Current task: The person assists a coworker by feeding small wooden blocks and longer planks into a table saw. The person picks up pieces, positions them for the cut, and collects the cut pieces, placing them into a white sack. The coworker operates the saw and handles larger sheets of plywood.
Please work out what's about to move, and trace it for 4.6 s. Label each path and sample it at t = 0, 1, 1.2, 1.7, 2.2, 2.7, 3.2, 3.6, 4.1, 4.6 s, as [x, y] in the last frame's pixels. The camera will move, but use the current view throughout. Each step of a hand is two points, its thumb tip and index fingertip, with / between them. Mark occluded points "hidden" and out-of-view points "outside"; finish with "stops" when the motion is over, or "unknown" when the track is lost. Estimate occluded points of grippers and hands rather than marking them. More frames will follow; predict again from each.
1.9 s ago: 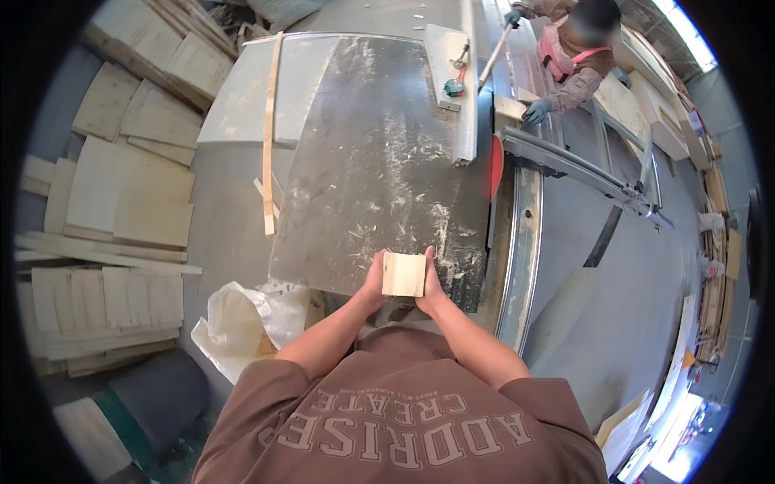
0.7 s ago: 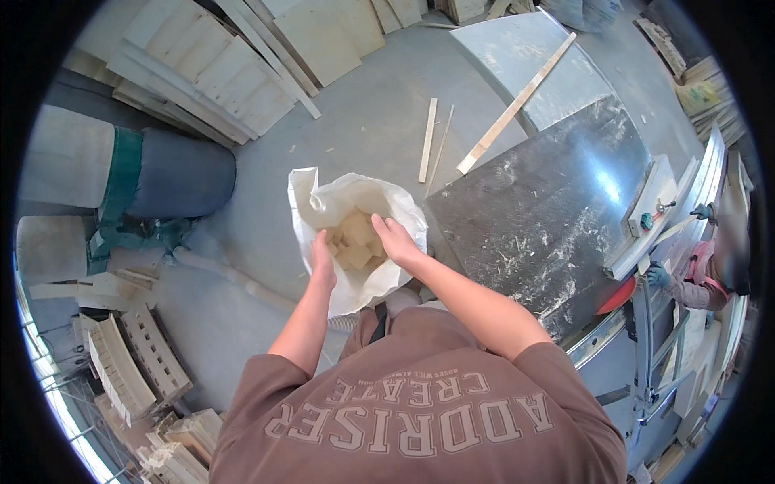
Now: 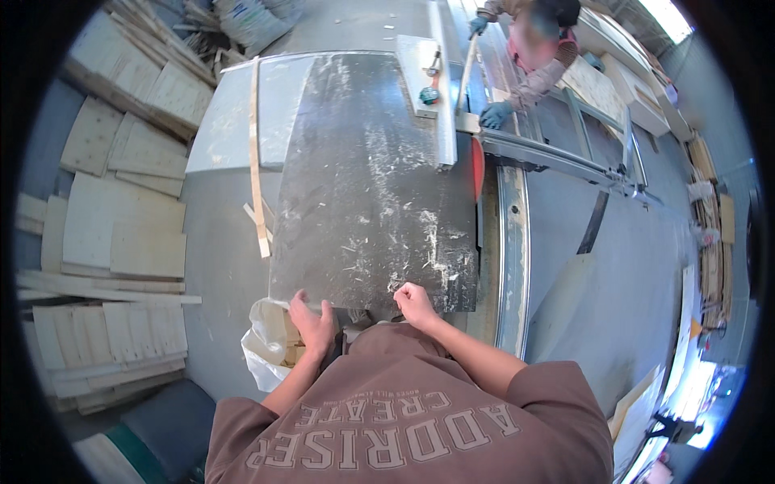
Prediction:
white woven sack: [274, 342] [282, 350] [285, 355] [264, 362] [284, 372] [253, 346] [235, 355] [230, 358] [246, 359] [240, 354]
small square wooden block: hidden hidden hidden [458, 206] [458, 206] [456, 210] [249, 310] [229, 351] [250, 358] hidden
left hand: [325, 305]/[303, 293] [284, 352]/[257, 367] [275, 371]/[275, 382] [221, 426]/[222, 431] [260, 383]/[256, 381] [237, 355]/[233, 357] [264, 366]/[249, 350] [269, 373]/[259, 358] [295, 406]/[297, 400] [297, 401]/[300, 397]
right hand: [395, 293]/[396, 300] [310, 338]/[332, 328] [304, 330]/[327, 325] [292, 303]/[300, 305] [364, 271]/[374, 270] [464, 215]/[459, 191] [272, 329]/[245, 285] [249, 365]/[227, 331] [271, 363]/[242, 339] [246, 305]/[235, 289]

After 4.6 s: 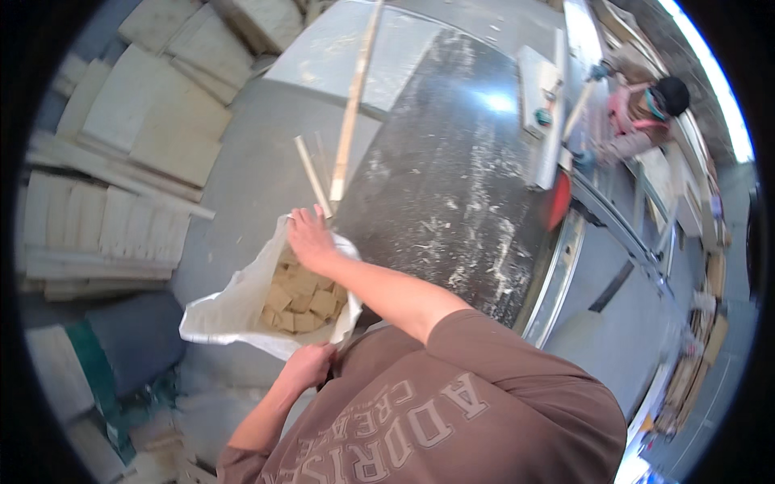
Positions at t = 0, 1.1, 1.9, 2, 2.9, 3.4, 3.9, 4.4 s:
white woven sack: [279, 294] [298, 288] [298, 288] [298, 288] [291, 290] [273, 304] [261, 329] [261, 331]
small square wooden block: hidden [580, 174] [580, 174] [549, 239] [361, 307] hidden hidden hidden
left hand: [328, 363]/[332, 359] [399, 266]/[393, 257] [410, 272]/[402, 264] [404, 272]/[396, 265] [281, 300]/[251, 315] [293, 310]/[296, 309] [282, 355]/[288, 351] [286, 352]/[261, 350]
right hand: [303, 242]/[296, 221] [480, 288]/[488, 278] [505, 266]/[508, 256] [517, 256]/[523, 237] [361, 308]/[365, 253] [325, 306]/[328, 294] [349, 298]/[347, 298] [366, 331]/[353, 310]

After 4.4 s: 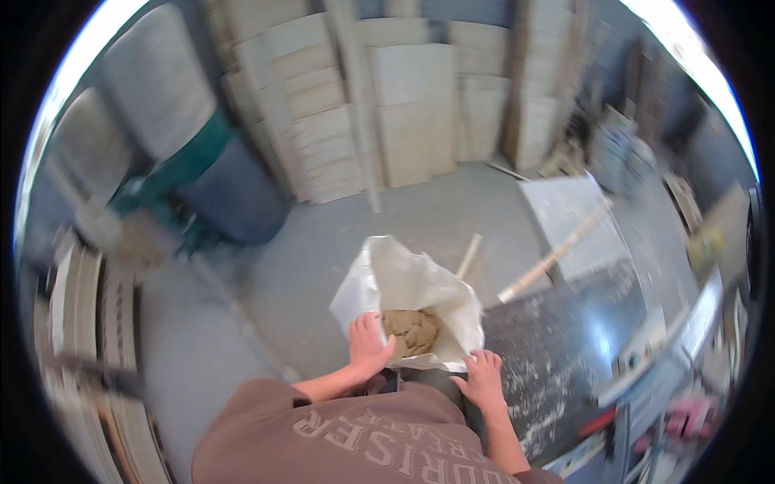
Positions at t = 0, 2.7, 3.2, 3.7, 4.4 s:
white woven sack: [409, 309] [492, 387] stops
right hand: [455, 379]/[466, 360] [475, 470]/[472, 471] [476, 470]/[473, 471] [482, 472]/[480, 472] [482, 474]/[480, 473]

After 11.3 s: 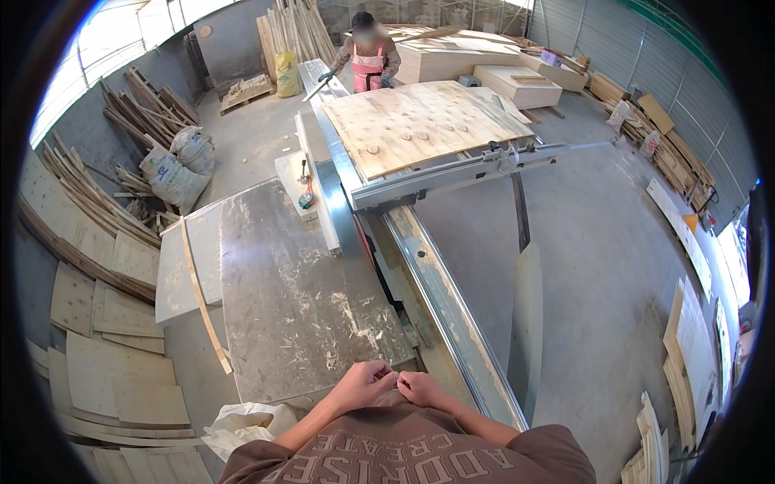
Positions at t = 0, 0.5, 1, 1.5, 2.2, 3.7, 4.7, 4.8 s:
left hand: [397, 375]/[389, 377] [398, 376]/[391, 378] [397, 375]/[390, 378] [397, 375]/[390, 377] [400, 376]/[392, 377] [357, 380]/[354, 382] [291, 340]/[289, 349] [287, 335]/[286, 343]
right hand: [399, 385]/[402, 384] [400, 385]/[402, 384] [400, 385]/[402, 384] [400, 386]/[403, 384] [401, 386]/[404, 384] [366, 391]/[373, 389] [359, 333]/[365, 337] [357, 328]/[363, 330]

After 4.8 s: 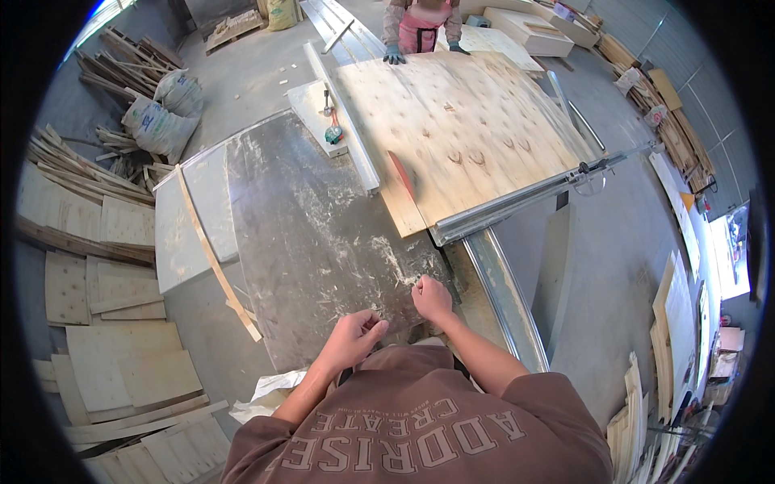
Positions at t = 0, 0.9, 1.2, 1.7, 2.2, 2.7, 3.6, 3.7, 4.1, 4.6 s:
long wide plywood strip: [378, 157] [376, 159] [370, 155] [370, 160] [394, 193] [398, 191] [360, 222] [348, 213] [273, 200] [271, 329]
left hand: [384, 323]/[378, 328] [370, 301]/[365, 306] [362, 284]/[357, 291] [351, 274]/[347, 281] [431, 311]/[423, 315] [424, 284]/[415, 286] [407, 307]/[409, 300] [382, 290]/[383, 285] [325, 294]/[324, 299] [383, 391]/[379, 387]
right hand: [416, 288]/[420, 289] [406, 279]/[416, 254] [418, 272]/[438, 265] [433, 281]/[436, 286] [447, 317]/[450, 317] [453, 330]/[455, 328] [470, 361]/[470, 365] [444, 348]/[444, 355] [365, 330]/[368, 339] [358, 376]/[381, 357]

